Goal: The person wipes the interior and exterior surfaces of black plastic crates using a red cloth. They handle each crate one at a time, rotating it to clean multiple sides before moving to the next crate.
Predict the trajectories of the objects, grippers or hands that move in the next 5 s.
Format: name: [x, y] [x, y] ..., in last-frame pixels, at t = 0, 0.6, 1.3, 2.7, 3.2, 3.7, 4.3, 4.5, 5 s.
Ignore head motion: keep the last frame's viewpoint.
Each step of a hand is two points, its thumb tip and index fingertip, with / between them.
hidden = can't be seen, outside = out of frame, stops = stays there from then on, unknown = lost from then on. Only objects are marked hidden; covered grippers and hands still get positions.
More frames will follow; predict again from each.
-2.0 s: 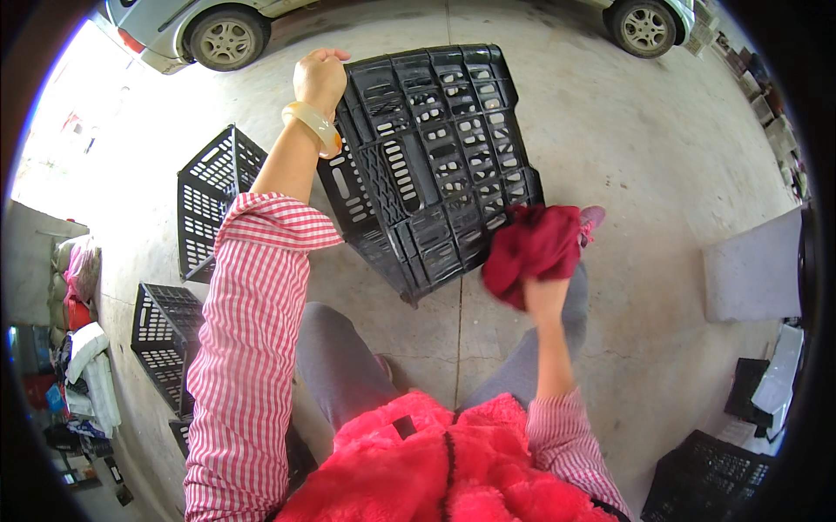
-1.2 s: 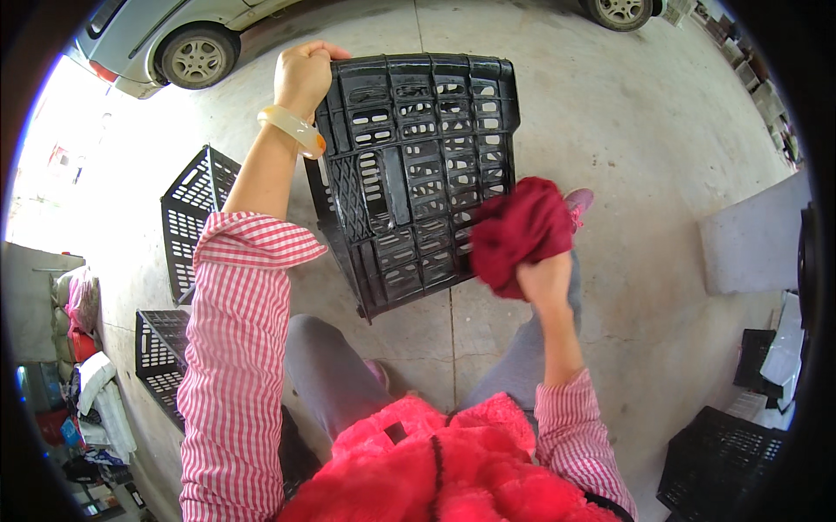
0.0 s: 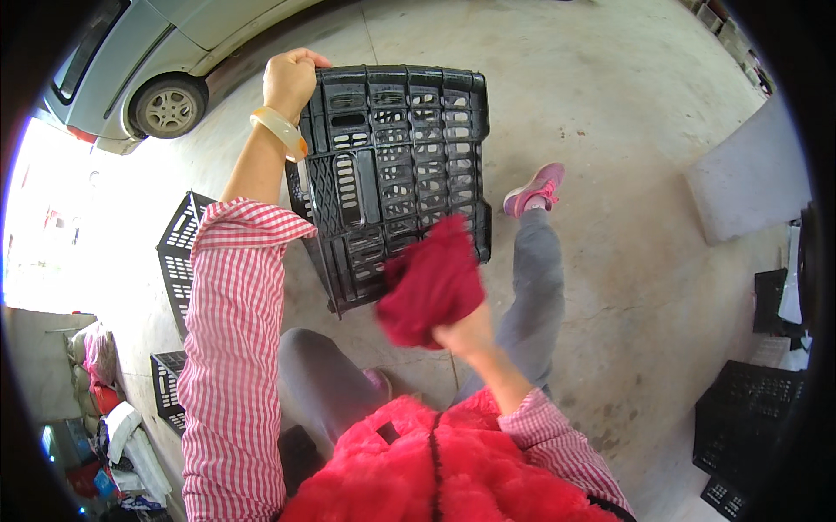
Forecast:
dark red cloth: [430, 286] [445, 212] [437, 179] [392, 264] [380, 260] [390, 117] [428, 306] [423, 122] [436, 266]
black plastic crate: [391, 180] [362, 151] [351, 177] [359, 196] [357, 204] [355, 216] [348, 210] [349, 218] [342, 208]
left hand: [307, 66]/[326, 67] [272, 161]/[282, 153] [320, 198]/[328, 210] [291, 82]/[301, 96] [277, 86]/[290, 95] [277, 97]/[289, 106] [245, 108]/[252, 113] [245, 117]/[256, 120] [227, 126]/[235, 128]
right hand: [438, 309]/[447, 271] [438, 224]/[454, 204] [424, 190]/[444, 168] [400, 268]/[388, 247] [377, 302]/[382, 252] [387, 136]/[392, 104] [436, 314]/[446, 277] [433, 144]/[434, 114] [437, 302]/[439, 266]

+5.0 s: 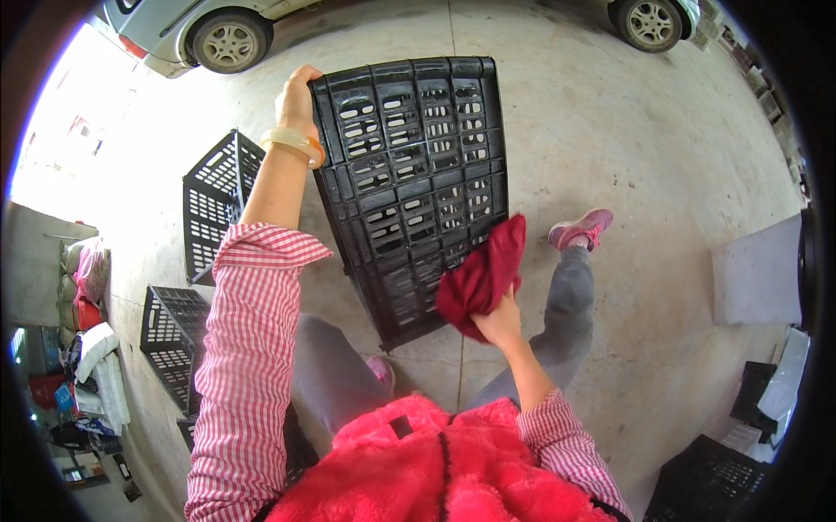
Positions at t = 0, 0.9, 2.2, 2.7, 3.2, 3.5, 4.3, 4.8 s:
dark red cloth: [482, 277] [493, 266] [465, 312] [540, 259] [448, 322] [449, 251] [517, 214] [545, 240]
black plastic crate: [415, 196] [399, 192] [438, 193] [413, 193] [395, 177] [380, 190] [430, 166] [450, 179]
left hand: [318, 72]/[325, 77] [294, 76]/[299, 82] [374, 32]/[380, 42] [311, 59]/[315, 66] [267, 107]/[270, 115] [289, 78]/[302, 106] [414, 290]/[409, 272] [414, 295]/[414, 286]
right hand: [473, 312]/[485, 277] [488, 294]/[504, 268] [450, 341]/[463, 316] [537, 259]/[551, 266] [444, 343]/[456, 312] [421, 306]/[452, 267] [495, 223]/[523, 211] [527, 228]/[550, 220]

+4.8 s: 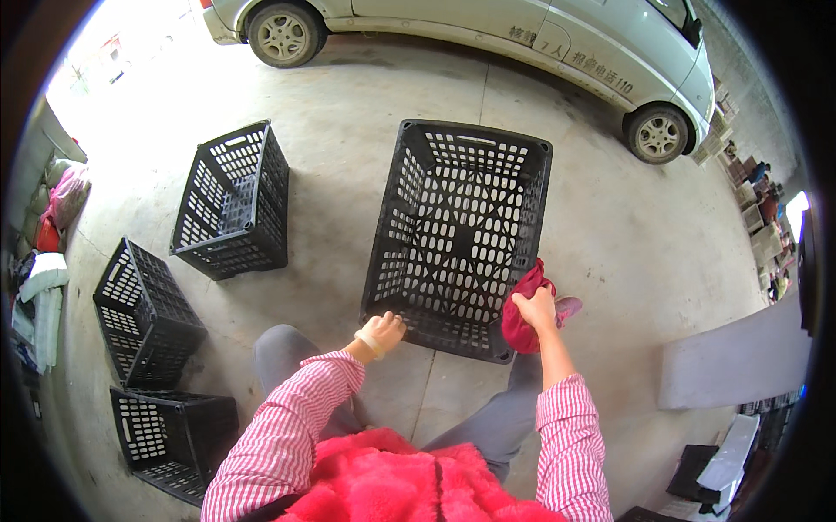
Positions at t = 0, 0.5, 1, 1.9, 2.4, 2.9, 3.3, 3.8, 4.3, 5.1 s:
dark red cloth: [525, 311] [488, 338] [571, 317] [464, 319] [585, 261] [471, 369] [583, 269] [480, 380] [592, 302] [457, 338]
black plastic crate: [457, 239] [427, 275] [465, 281] [511, 283] [495, 288] [500, 259] [475, 272] [482, 269] [471, 256] [512, 242]
left hand: [394, 335]/[396, 326] [358, 353]/[357, 344] [411, 281]/[405, 267] [452, 242]/[425, 248] [453, 245]/[428, 254] [430, 223]/[400, 229] [435, 232]/[399, 231] [449, 236]/[421, 239] [462, 191]/[454, 193] [497, 149]/[481, 149]
right hand: [513, 297]/[532, 295] [480, 320]/[489, 320] [600, 315]/[583, 303] [444, 356]/[450, 314] [587, 258]/[592, 245] [484, 403]/[484, 361] [588, 264]/[594, 258] [473, 412]/[486, 379] [601, 333]/[621, 295] [428, 342]/[454, 320]

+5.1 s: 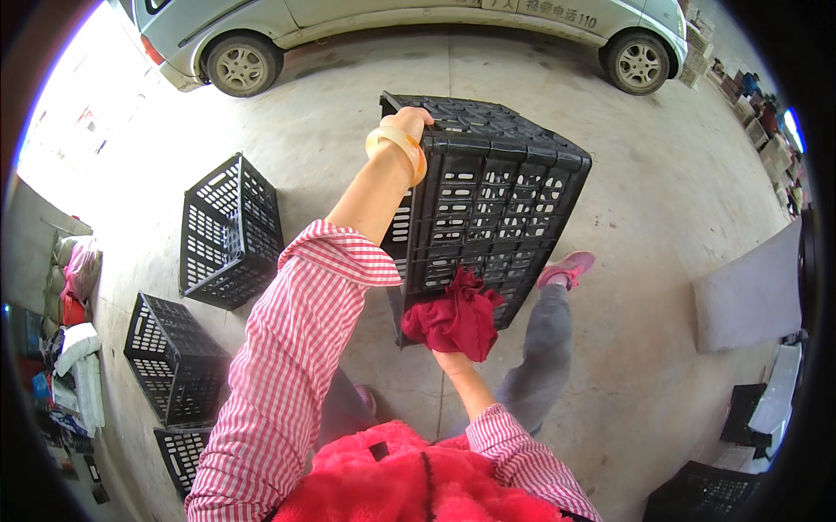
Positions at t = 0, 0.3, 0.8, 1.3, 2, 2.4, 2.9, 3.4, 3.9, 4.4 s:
dark red cloth: [455, 318] [472, 312] [537, 153] [468, 345] [514, 264] [513, 297] [521, 251] [477, 261] [478, 275] [513, 308]
black plastic crate: [477, 209] [484, 217] [483, 228] [473, 215] [464, 209] [472, 217] [452, 209] [452, 215] [459, 213] [467, 200]
left hand: [429, 117]/[419, 123] [467, 112]/[457, 121] [469, 103]/[462, 116] [414, 91]/[415, 100] [398, 90]/[396, 99] [415, 94]/[416, 101] [381, 94]/[382, 101] [374, 110]/[376, 119] [393, 97]/[386, 107] [436, 82]/[423, 101]
right hand: [426, 329]/[448, 300] [452, 330]/[464, 307] [527, 153]/[543, 138] [473, 342]/[486, 328] [501, 278]/[521, 262] [526, 293]/[530, 281] [504, 273]/[530, 254] [464, 258]/[478, 240] [457, 310]/[471, 280] [481, 328]/[508, 302]

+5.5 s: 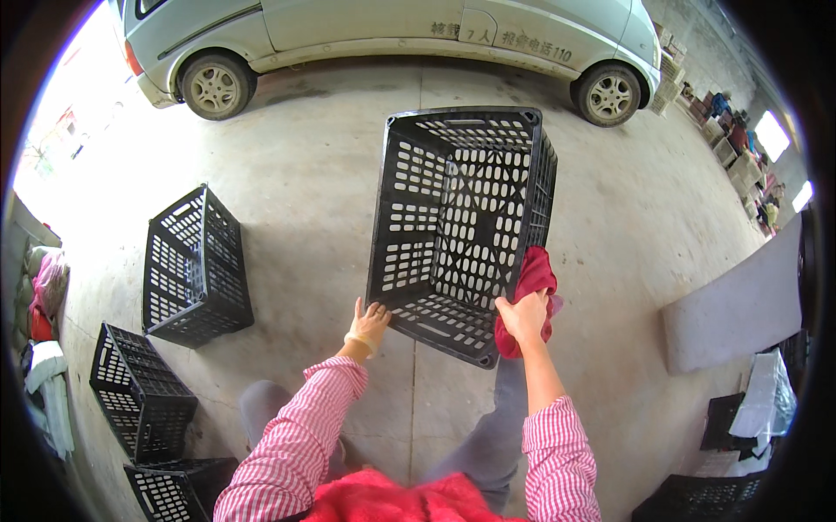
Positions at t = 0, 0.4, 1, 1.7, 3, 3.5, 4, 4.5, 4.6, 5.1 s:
dark red cloth: [529, 298] [511, 300] [506, 326] [510, 232] [403, 388] [560, 311] [440, 392] [503, 354] [517, 344] [561, 369]
black plastic crate: [460, 232] [429, 253] [395, 309] [432, 301] [455, 283] [448, 304] [443, 308] [428, 315] [428, 311] [447, 321]
left hand: [377, 336]/[388, 312] [364, 351]/[366, 343] [320, 367]/[316, 356] [376, 250]/[362, 249] [376, 241]/[361, 247] [386, 242]/[372, 246] [415, 258]/[393, 265] [473, 314]/[454, 300] [486, 321]/[472, 298] [436, 344]/[415, 309]
right hand: [500, 301]/[525, 290] [490, 294]/[510, 283] [485, 295]/[497, 294] [499, 220]/[518, 203] [390, 412]/[394, 381] [560, 300]/[568, 286] [436, 400]/[441, 376] [519, 333]/[512, 320] [531, 321]/[525, 307] [562, 343]/[563, 327]

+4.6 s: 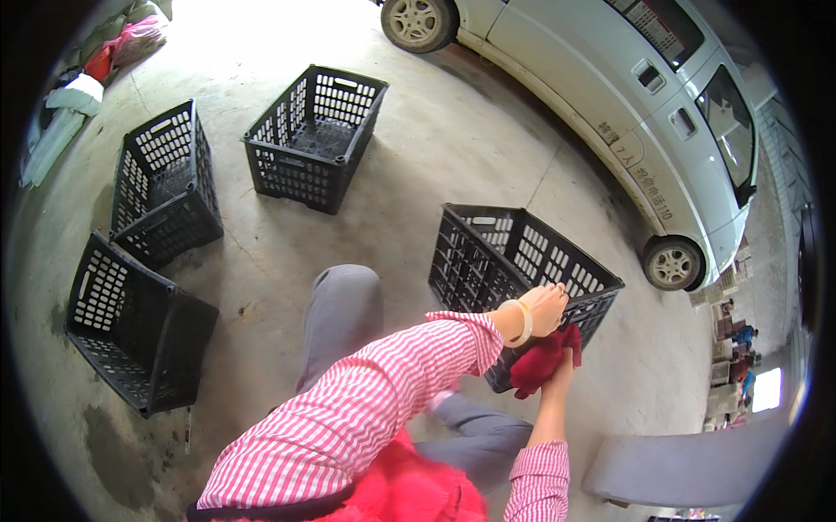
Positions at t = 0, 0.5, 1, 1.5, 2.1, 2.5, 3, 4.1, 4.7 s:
dark red cloth: [543, 359] [547, 404] [505, 449] [564, 309] [414, 280] [425, 282] [432, 257] [350, 218] [366, 187]
black plastic crate: [520, 290] [525, 305] [504, 320] stops
black plastic crate: [313, 138] [313, 138] [313, 138] [313, 138] [321, 148] [325, 193] [337, 236] [313, 219] [284, 212]
left hand: [557, 321]/[558, 300] [510, 315]/[513, 282] [348, 235]/[339, 224] [311, 244]/[301, 231] [341, 201]/[333, 181] [347, 264]/[339, 241] [384, 342]/[381, 317] [232, 271]/[226, 259] [236, 280]/[230, 267]
right hand: [566, 347]/[564, 337] [562, 384]/[565, 375] [524, 434]/[526, 434] [591, 321]/[581, 306] [433, 276]/[433, 262] [443, 274]/[441, 261] [453, 241]/[443, 236] [335, 229]/[364, 197] [357, 187]/[393, 174]

